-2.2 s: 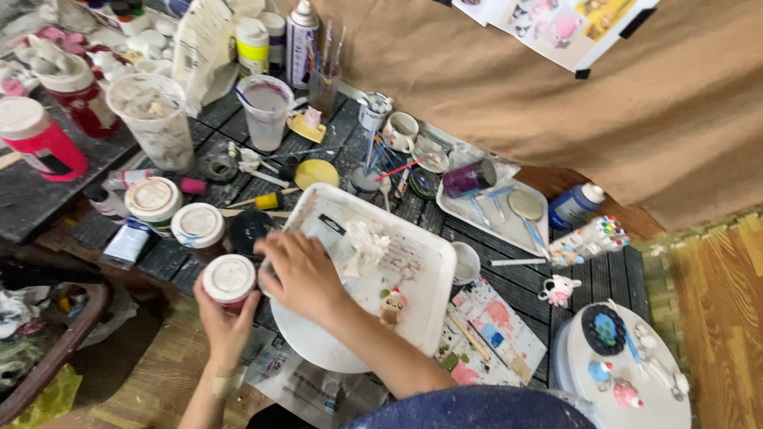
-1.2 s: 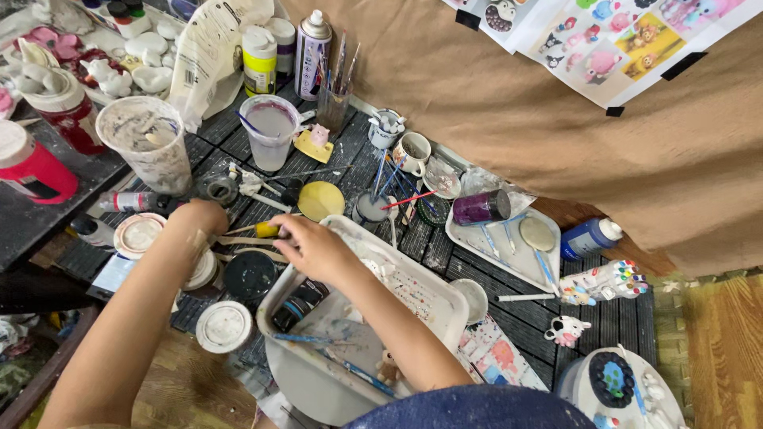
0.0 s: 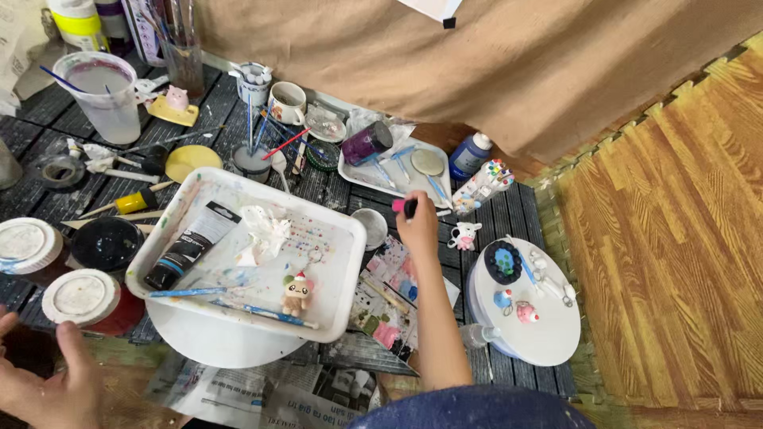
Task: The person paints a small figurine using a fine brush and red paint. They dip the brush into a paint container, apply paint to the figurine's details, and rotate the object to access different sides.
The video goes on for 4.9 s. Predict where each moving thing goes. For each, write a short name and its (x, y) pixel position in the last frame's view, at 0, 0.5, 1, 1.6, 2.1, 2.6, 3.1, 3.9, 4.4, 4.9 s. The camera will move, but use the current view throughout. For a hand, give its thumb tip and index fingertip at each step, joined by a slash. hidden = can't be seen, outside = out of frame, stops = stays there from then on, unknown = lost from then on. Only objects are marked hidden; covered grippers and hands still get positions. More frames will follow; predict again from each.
red paint jar: (105, 310) (97, 316) (159, 361) (200, 360) (167, 344) (142, 328) (174, 347) (253, 352) (245, 357) (241, 356)
white jar lid with red inside: (81, 298) (78, 304) (183, 344) (224, 337) (184, 319) (158, 306) (193, 326) (267, 332) (258, 338) (241, 334)
fine red paintbrush: (286, 143) (286, 143) (286, 143) (286, 143) (286, 143) (289, 136) (303, 132) (321, 232) (319, 235) (169, 239)
black paint tube: (192, 245) (192, 245) (192, 245) (192, 245) (192, 245) (192, 245) (192, 245) (192, 245) (192, 245) (159, 274)
pink sponge dauber: (402, 206) (390, 204) (383, 209) stops
crumpled white tissue: (263, 234) (263, 234) (263, 234) (263, 234) (263, 234) (263, 234) (263, 234) (263, 234) (263, 234) (249, 214)
left hand: (74, 331)/(27, 327) (136, 305)/(61, 304) (177, 369)/(138, 325) (222, 366)/(203, 308) (198, 349)/(151, 298) (182, 329)/(128, 282) (209, 351)/(169, 299) (276, 371)/(261, 307) (267, 378)/(250, 311) (263, 374)/(245, 316)
right hand: (401, 209)/(410, 197) (388, 213)/(399, 198) (317, 251)/(326, 244) (198, 360)/(211, 303) (239, 209)/(245, 185) (278, 129)/(282, 136) (302, 124)/(306, 125) (311, 230)/(312, 228) (311, 235)/(302, 233) (191, 253)/(172, 250)

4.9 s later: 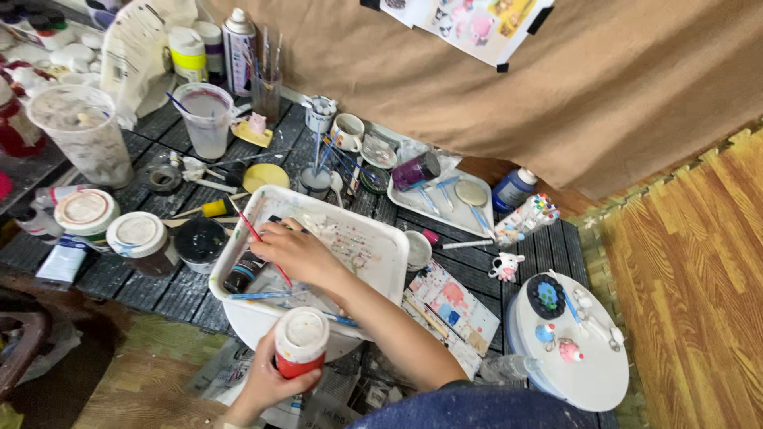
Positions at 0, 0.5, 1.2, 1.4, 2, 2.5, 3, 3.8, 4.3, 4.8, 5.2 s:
red paint jar: (299, 354) (301, 357) (302, 359) (301, 358) (298, 355) (297, 354) (384, 375) (379, 399) (339, 403) (243, 348) (231, 326)
white jar lid with red inside: (303, 332) (303, 332) (303, 332) (302, 331) (299, 331) (299, 329) (413, 357) (409, 367) (403, 376) (337, 284) (295, 260)
fine red paintbrush: (259, 240) (309, 210) (313, 216) (301, 211) (348, 231) (380, 238) (440, 342) (430, 347) (439, 351) (369, 266) (325, 251)
black paint tube: (247, 268) (280, 233) (281, 228) (268, 225) (274, 228) stops
left hand: (317, 374)/(306, 318) (315, 374)/(299, 318) (316, 373)/(298, 316) (315, 372)/(298, 316) (316, 371)/(301, 318) (318, 367)/(300, 317) (403, 403)/(393, 335) (397, 419)/(380, 355) (354, 378)/(374, 400) (245, 347)/(253, 315) (261, 329)/(221, 294)
right hand: (271, 255)/(258, 250) (306, 232)/(307, 222) (297, 242)/(311, 220) (283, 243)/(299, 218) (332, 255)/(343, 239) (357, 250)/(375, 247) (401, 366)/(426, 358) (402, 377)/(418, 356) (403, 395)/(421, 371) (326, 299)/(352, 274) (290, 280)/(317, 244)

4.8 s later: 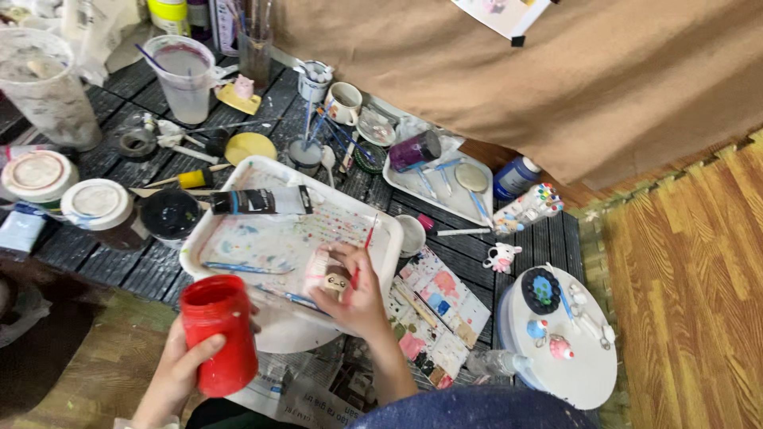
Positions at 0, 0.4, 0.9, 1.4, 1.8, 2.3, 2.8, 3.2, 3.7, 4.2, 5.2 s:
red paint jar: (221, 336) (204, 311) (203, 309) (235, 312) (235, 305) (235, 307) (237, 303) (212, 249) (227, 222) (244, 238) (244, 238)
white jar lid with red inside: (324, 275) (279, 245) (296, 252) stops
fine red paintbrush: (360, 259) (315, 239) (395, 272) (345, 318) (299, 320) (290, 319) (328, 299) (399, 285) (404, 297) (428, 301) (412, 319)
left hand: (222, 337)/(232, 302) (240, 319)/(196, 280) (241, 325)/(203, 278) (260, 321)/(228, 277) (258, 312)/(225, 272) (260, 317)/(228, 275) (257, 313)/(230, 271) (253, 265)/(198, 221) (266, 236)/(213, 201) (314, 336)/(309, 329) (353, 319)/(346, 284)
right hand: (311, 291)/(340, 264) (274, 266)/(305, 229) (389, 264)/(379, 247) (344, 320)/(358, 316) (273, 314)/(288, 312) (254, 309)/(271, 304) (321, 294)/(329, 293) (412, 278)/(400, 277) (391, 287)/(399, 285) (402, 282)/(401, 280) (386, 292)/(386, 289)

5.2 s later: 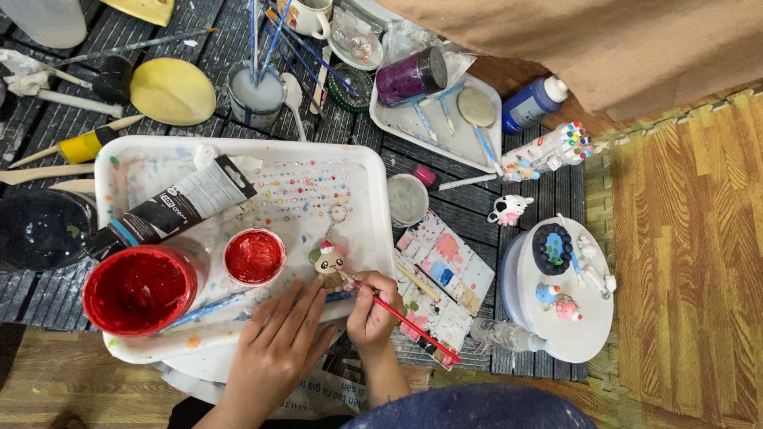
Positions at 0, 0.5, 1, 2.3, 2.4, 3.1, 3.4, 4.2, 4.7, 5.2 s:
fine red paintbrush: (399, 317) (401, 323) (398, 322) (400, 324) (400, 324) (400, 325) (401, 325) (411, 316) (444, 312) (491, 372)
right hand: (366, 283)/(367, 279) (364, 286)/(366, 281) (365, 287)/(367, 282) (368, 288)/(369, 284) (367, 288)/(369, 283) (366, 290)/(368, 283) (366, 289)/(368, 283) (379, 286)/(386, 282) (415, 283)/(409, 280) (477, 339)/(480, 334)

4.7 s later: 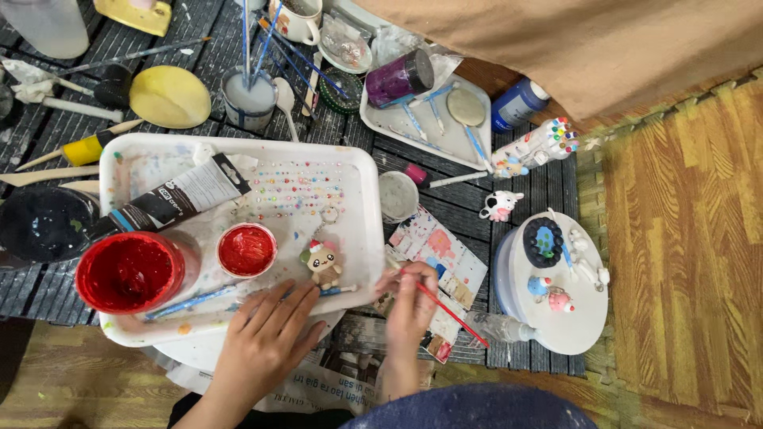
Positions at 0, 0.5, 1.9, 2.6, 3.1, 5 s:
fine red paintbrush: (439, 303) (490, 363) (488, 292) (478, 290) (486, 303) (395, 304)
right hand: (410, 275)/(404, 272) (475, 331)/(478, 326) (478, 279)/(481, 283) (471, 281)/(475, 280) (475, 285)/(478, 284) (359, 276)/(358, 273)

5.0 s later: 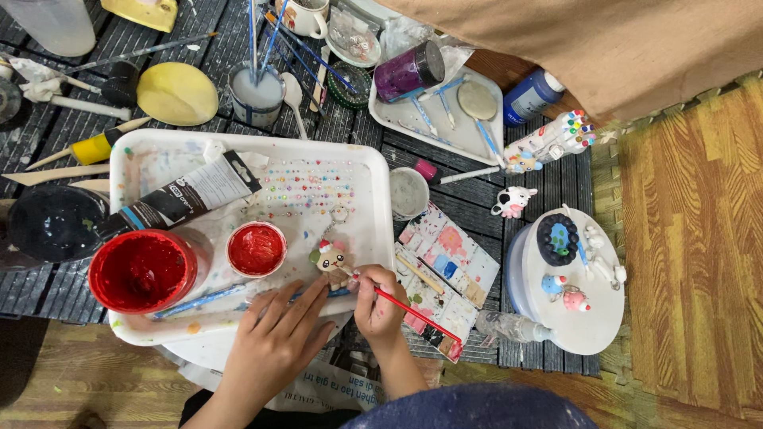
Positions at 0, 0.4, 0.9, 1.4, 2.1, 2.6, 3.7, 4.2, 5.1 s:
fine red paintbrush: (402, 305) (400, 305) (402, 305) (402, 305) (424, 294) (427, 294) (425, 307) (431, 311) (420, 309)
small bear figurine keychain: (330, 261) (330, 261) (330, 261) (330, 261) (330, 261) (330, 261) (323, 266) (338, 274) (338, 278)
right hand: (365, 277)/(364, 274) (365, 277)/(363, 274) (366, 276)/(365, 273) (366, 275)/(365, 273) (393, 273)/(391, 266) (390, 261)/(395, 260) (399, 284)/(395, 278) (401, 295)/(391, 292) (380, 288)/(375, 289)

